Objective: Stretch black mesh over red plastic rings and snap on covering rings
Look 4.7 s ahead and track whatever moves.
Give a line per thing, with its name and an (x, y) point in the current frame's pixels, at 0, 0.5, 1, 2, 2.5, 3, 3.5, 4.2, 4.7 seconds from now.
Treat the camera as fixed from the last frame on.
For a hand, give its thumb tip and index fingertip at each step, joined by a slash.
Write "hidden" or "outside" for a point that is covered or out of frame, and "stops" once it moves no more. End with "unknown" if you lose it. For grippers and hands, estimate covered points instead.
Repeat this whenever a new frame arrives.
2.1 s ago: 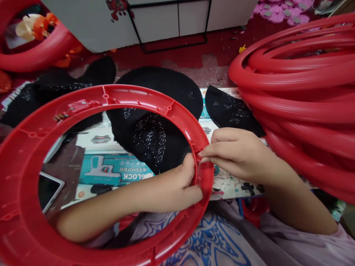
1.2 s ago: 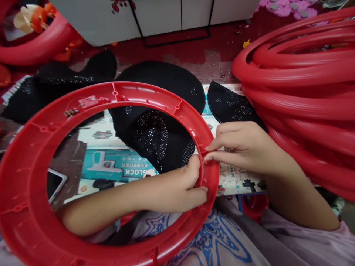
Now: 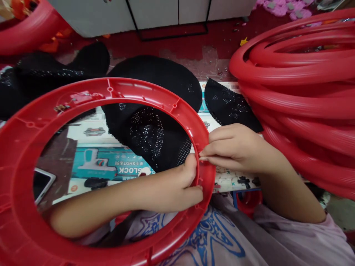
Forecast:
red plastic ring: (101, 174) (98, 170) (97, 171) (102, 174) (103, 171) (102, 174) (106, 173) (108, 175) (102, 174)
left hand: (204, 189)/(206, 159) (212, 169)/(208, 149) (196, 168)/(195, 155) (198, 169)/(198, 156) (209, 180)/(207, 155) (198, 170)/(196, 151) (202, 187)/(199, 169) (203, 192)/(207, 161) (200, 165)/(203, 152)
right hand: (204, 157)/(204, 160) (201, 158)/(206, 165) (203, 149)/(201, 151) (198, 147)/(205, 147) (202, 150)/(204, 156) (201, 150)/(202, 151) (202, 153)/(209, 156) (202, 156)/(217, 158) (202, 148)/(205, 151)

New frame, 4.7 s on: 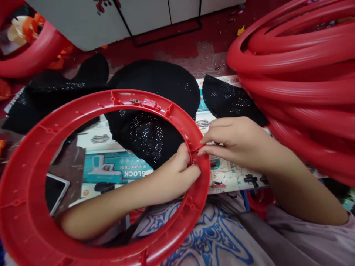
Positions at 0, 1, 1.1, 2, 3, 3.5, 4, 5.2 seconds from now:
red plastic ring: (104, 180) (100, 175) (101, 175) (105, 178) (108, 179) (114, 183) (104, 181) (105, 182)
left hand: (202, 165)/(205, 152) (199, 154)/(197, 148) (201, 158)/(198, 153) (211, 176)/(207, 168) (203, 172)/(203, 153) (208, 157)/(204, 148) (205, 176)/(203, 165) (205, 174)/(205, 147)
right hand: (201, 147)/(205, 150) (202, 141)/(206, 141) (201, 143)/(205, 143) (201, 150)/(206, 150) (199, 145)/(195, 147) (200, 148)/(199, 153) (203, 143)/(198, 144) (201, 142)/(197, 146)

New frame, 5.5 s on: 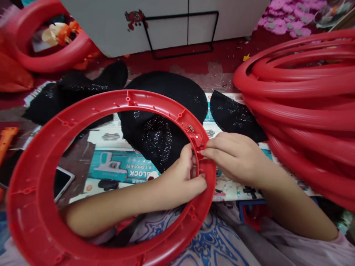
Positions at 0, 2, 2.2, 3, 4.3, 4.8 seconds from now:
red plastic ring: (112, 181) (177, 135) (170, 142) (176, 153) (182, 157) (182, 158)
black mesh disc with white Throw Ball logo: hidden hidden (178, 219) (232, 208) (175, 147) (176, 147)
right hand: (209, 155)/(203, 155) (218, 131)/(220, 135) (220, 130)/(223, 131) (220, 196)/(214, 193) (179, 109)/(167, 103) (179, 110)/(167, 103)

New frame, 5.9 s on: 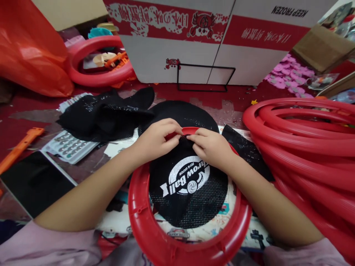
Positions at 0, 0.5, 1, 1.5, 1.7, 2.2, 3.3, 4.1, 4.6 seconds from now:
red plastic ring: (190, 197) (190, 196) (190, 200) (190, 202) (189, 201) (188, 204) (188, 205) (187, 204) (183, 206)
black mesh disc with white Throw Ball logo: (189, 180) (189, 179) (188, 180) (188, 181) (188, 180) (187, 183) (186, 185) (185, 185) (181, 188)
left hand: (178, 136)/(183, 137) (184, 140)/(184, 140) (181, 140)/(184, 139) (180, 140)/(186, 137) (181, 139)/(185, 139) (174, 143)/(180, 143) (182, 139)/(181, 142) (180, 140)/(178, 143) (182, 141)/(184, 143)
right hand: (194, 142)/(186, 139) (194, 141)/(186, 137) (194, 142)/(188, 139) (193, 143)/(188, 139) (193, 143)/(189, 139) (198, 149)/(188, 147) (195, 147)/(188, 141) (197, 149)/(193, 146) (194, 148)/(189, 145)

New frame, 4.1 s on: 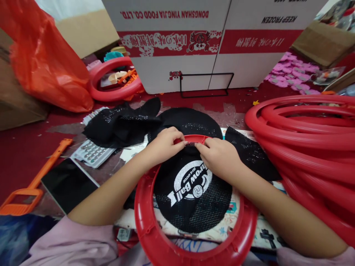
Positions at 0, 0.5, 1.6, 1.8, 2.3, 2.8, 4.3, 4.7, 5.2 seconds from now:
red plastic ring: (196, 203) (191, 205) (192, 206) (191, 204) (190, 205) (188, 208) (191, 206) stops
right hand: (202, 151)/(199, 149) (199, 150)/(194, 148) (199, 148)/(195, 145) (198, 148)/(195, 147) (198, 151)/(197, 151) (202, 161)/(203, 162) (197, 149)/(191, 146) (197, 151)/(193, 147) (204, 163)/(203, 166)

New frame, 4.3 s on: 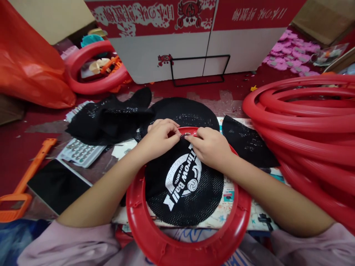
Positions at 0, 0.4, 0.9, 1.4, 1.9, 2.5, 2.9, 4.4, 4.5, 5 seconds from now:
left hand: (178, 135)/(177, 139) (178, 135)/(177, 139) (180, 140)/(178, 136) (172, 146)/(173, 133) (182, 138)/(180, 142) (180, 135)/(178, 139) stops
right hand: (192, 141)/(186, 138) (192, 142)/(189, 139) (201, 155)/(199, 157) (201, 147)/(196, 149) (196, 145)/(187, 144) (195, 141)/(185, 138) (195, 141)/(185, 135) (193, 144)/(186, 140) stops

